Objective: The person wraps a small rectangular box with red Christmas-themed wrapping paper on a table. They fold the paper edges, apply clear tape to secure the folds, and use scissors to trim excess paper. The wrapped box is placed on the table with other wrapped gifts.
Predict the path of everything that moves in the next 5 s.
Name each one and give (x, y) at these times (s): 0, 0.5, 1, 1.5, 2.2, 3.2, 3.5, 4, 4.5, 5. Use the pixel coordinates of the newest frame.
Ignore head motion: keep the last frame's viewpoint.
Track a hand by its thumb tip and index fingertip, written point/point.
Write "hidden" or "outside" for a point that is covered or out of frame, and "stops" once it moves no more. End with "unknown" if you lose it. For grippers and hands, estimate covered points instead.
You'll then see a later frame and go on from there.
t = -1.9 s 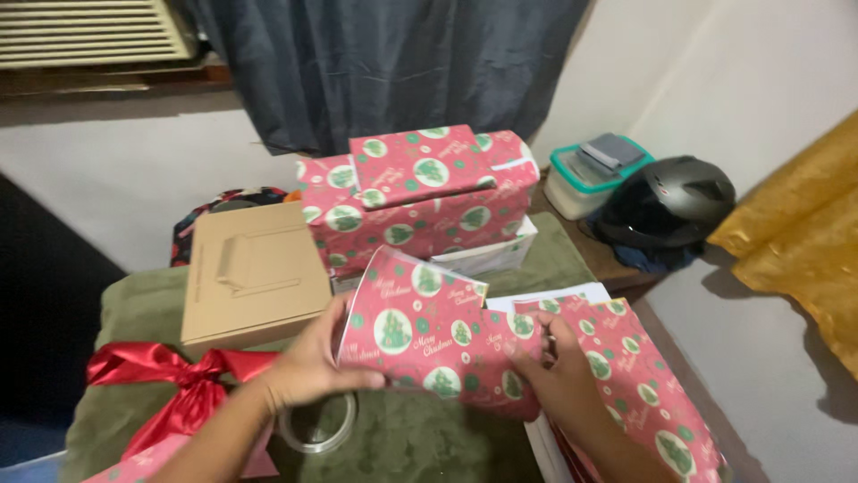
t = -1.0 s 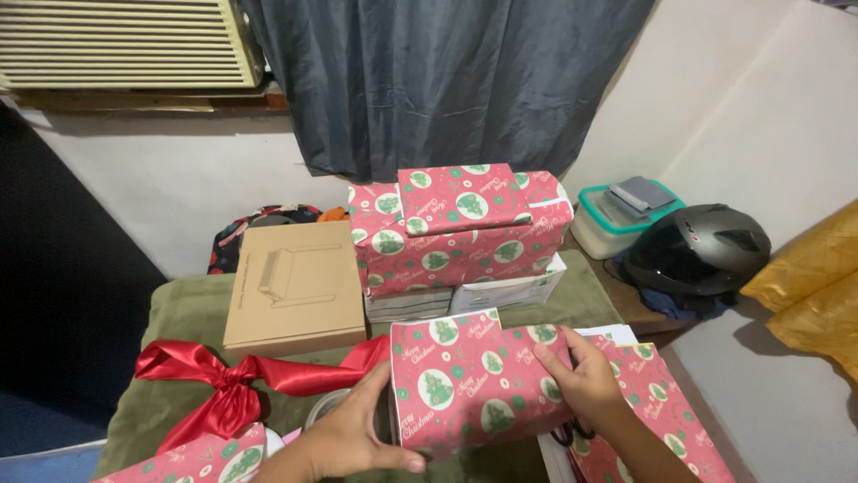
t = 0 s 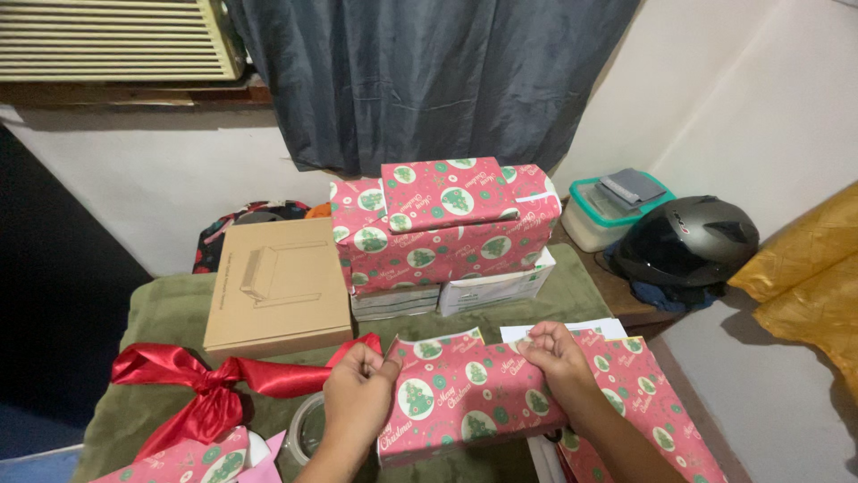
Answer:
small box in red Christmas wrapping paper: (466, 396) (471, 405) (480, 407) (460, 423) (455, 394) (450, 400) stops
left hand: (396, 358)/(384, 375) (388, 360)/(373, 368) (455, 444)/(436, 367) (417, 445)/(427, 385) (415, 457)/(428, 421) (427, 417)/(418, 413) (424, 415)/(417, 412) (411, 435)/(423, 410) (307, 470)/(315, 441) outside/(330, 450)
right hand: (526, 341)/(529, 333) (537, 345)/(535, 356) (534, 352)/(538, 362) (504, 441)/(478, 387) (482, 462)/(468, 435) (481, 423)/(499, 420) (490, 406)/(499, 406) (454, 468)/(438, 422) (455, 464)/(439, 419) (449, 449)/(433, 407)

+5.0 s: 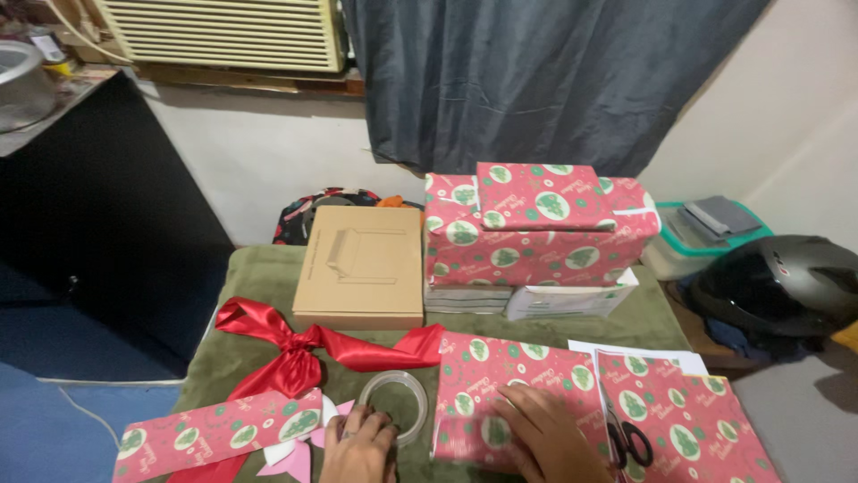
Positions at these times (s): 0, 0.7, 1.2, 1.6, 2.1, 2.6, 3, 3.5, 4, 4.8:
roll of clear tape: (393, 408) (433, 400) (438, 371) (448, 358) (448, 358) (448, 321) (457, 335) (428, 370) (422, 395) (431, 405)
left hand: (390, 461)/(395, 426) (416, 443)/(415, 420) (424, 408)/(425, 388) (433, 391)/(435, 373) (432, 382)/(438, 364) (437, 349)/(439, 333) (445, 370)/(450, 352) (421, 379)/(419, 365) (434, 361)/(427, 349) (449, 368)/(448, 339)
right hand: (512, 447)/(501, 403) (454, 436)/(463, 353) (458, 399)/(469, 337) (470, 381)/(479, 320) (473, 377)/(470, 326) (477, 340)/(485, 290) (504, 315)/(502, 282) (479, 348)/(471, 316) (455, 340)/(454, 312) (622, 450)/(633, 440)

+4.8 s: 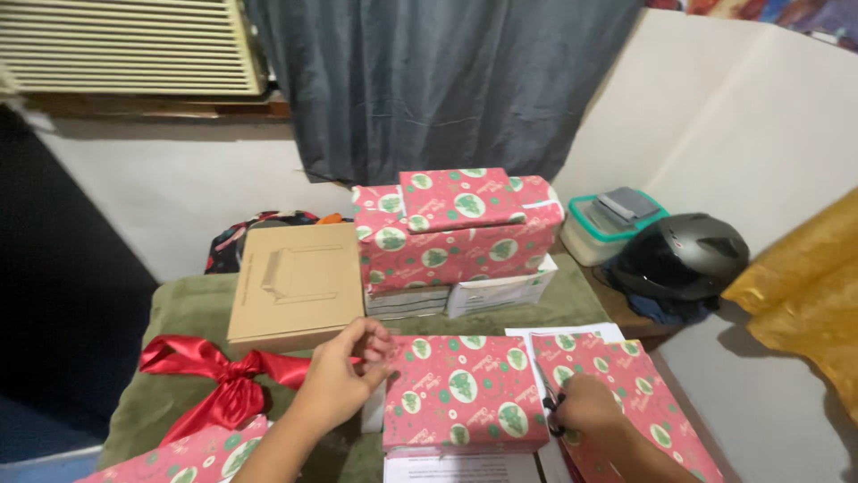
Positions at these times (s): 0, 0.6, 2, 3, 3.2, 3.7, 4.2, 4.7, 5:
roll of clear tape: (374, 407) (389, 403) (353, 419) (378, 389) (383, 383) (382, 387) (360, 405) (337, 391) (322, 382)
black-handled scissors: (551, 400) (512, 350) (472, 344) (576, 401) stops
left hand: (389, 369)/(385, 341) (391, 381)/(391, 339) (379, 391)/(379, 340) (379, 388)/(383, 335) (381, 394)/(387, 348) (385, 400)/(380, 347) (354, 396)/(366, 345) (339, 396)/(348, 346) (380, 416)/(362, 357)
right hand: (558, 422)/(567, 411) (519, 366)/(517, 345) (480, 361)/(473, 331) (524, 443)/(511, 421) (533, 430)/(523, 412) outside (473, 442)/(467, 439) (447, 444)/(443, 428) (447, 447)/(444, 431)

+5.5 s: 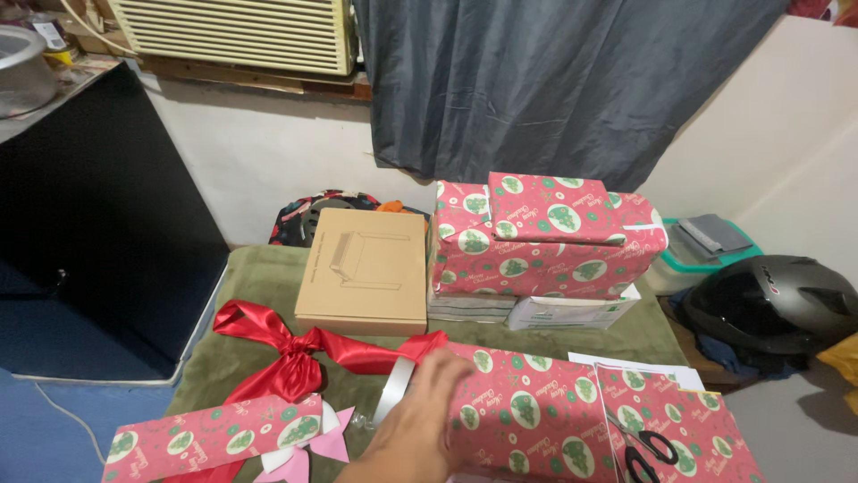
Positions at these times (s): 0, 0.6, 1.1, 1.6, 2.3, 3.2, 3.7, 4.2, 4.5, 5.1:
left hand: (459, 448)/(463, 370) (466, 425)/(464, 363) (460, 426)/(465, 362) (454, 427)/(453, 355) (445, 378)/(447, 365) (464, 402)/(454, 398) (465, 414)/(487, 369) (473, 399)/(466, 392) (472, 408)/(466, 391) (464, 412)/(463, 393)
right hand: (489, 464)/(487, 449) (500, 448)/(497, 435) (498, 437)/(496, 416) (573, 434)/(572, 420) (465, 468)/(453, 422) (479, 447)/(481, 431) (477, 424)/(487, 398) (480, 431)/(487, 416) (479, 440)/(493, 412) (476, 442)/(491, 412)

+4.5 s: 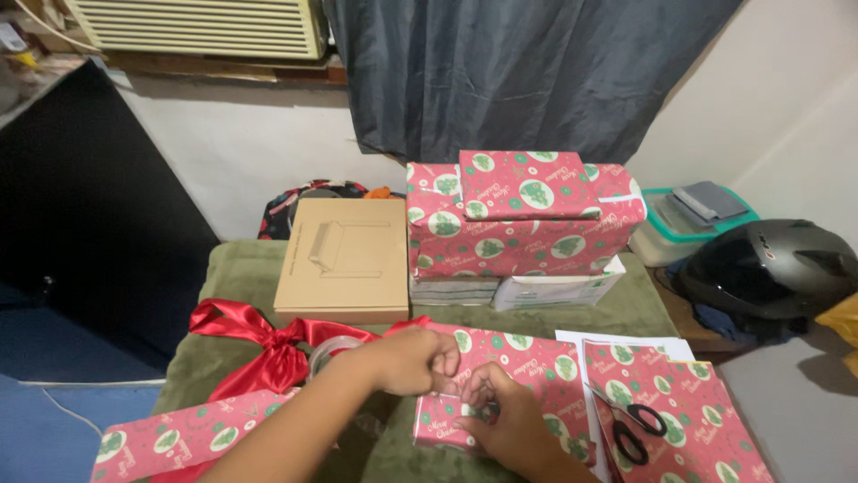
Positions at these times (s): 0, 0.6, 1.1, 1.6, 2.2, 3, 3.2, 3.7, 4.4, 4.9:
small box in red Christmas wrapping paper: (501, 392) (502, 382) (505, 380) (511, 390) (498, 396) (485, 406) (478, 413) (470, 438) (445, 421) (336, 458)
roll of clear tape: (339, 362) (339, 362) (339, 362) (339, 362) (339, 362) (339, 362) (339, 362) (339, 362) (293, 396) (297, 393)
left hand: (449, 392)/(444, 374) (444, 396)/(443, 376) (451, 396)/(444, 369) (464, 414)/(432, 362) (425, 400)/(399, 368) (437, 387)/(417, 390) (428, 382)/(416, 381) (425, 392)/(420, 364) (329, 433)/(338, 392) (364, 396)/(366, 365)
right hand: (459, 422)/(472, 394) (456, 424)/(471, 394) (457, 423)/(466, 382) (460, 424)/(462, 388) (462, 424)/(449, 402) (458, 393)/(485, 379) (455, 394)/(485, 366) (464, 394)/(482, 345) (466, 383)/(477, 337) (410, 399)/(416, 342)

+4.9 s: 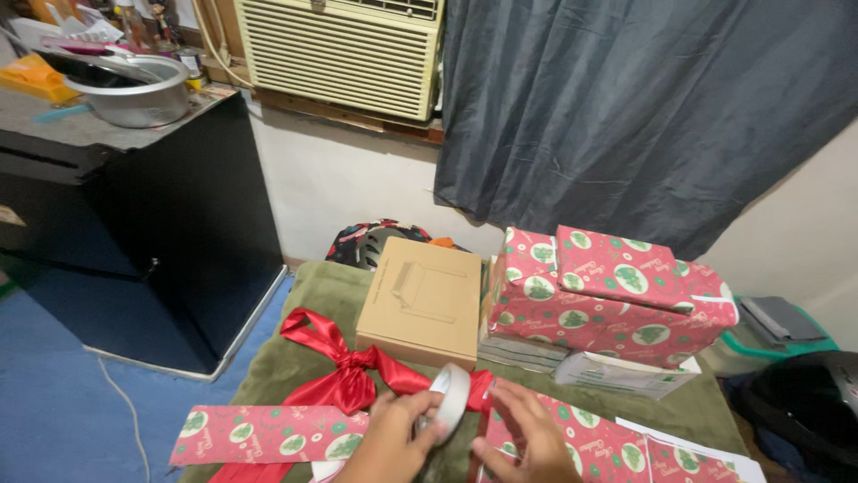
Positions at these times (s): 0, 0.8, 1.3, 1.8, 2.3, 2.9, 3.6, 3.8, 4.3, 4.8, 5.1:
roll of clear tape: (446, 405) (477, 413) (488, 410) (513, 391) (506, 393) (524, 410) (521, 405) (519, 407) (545, 434) (575, 446) (547, 440)
left hand: (439, 429)/(443, 399) (462, 448)/(487, 401) (496, 448)/(495, 424) (510, 428)/(502, 419) (522, 427)/(524, 414) (525, 468)/(532, 443) (509, 395)/(510, 393) (516, 415)/(504, 376) (525, 413)/(527, 400) (560, 468)/(559, 413) (540, 454)/(545, 423)
right hand: (479, 444)/(492, 389) (491, 459)/(490, 422) (517, 434)/(520, 408) (531, 425)/(533, 392) (541, 430)/(533, 417) (541, 437)/(524, 395) (526, 458)/(517, 424) (523, 463)/(515, 424) (554, 443)/(533, 416) (625, 436)/(588, 440) (607, 453)/(576, 435)

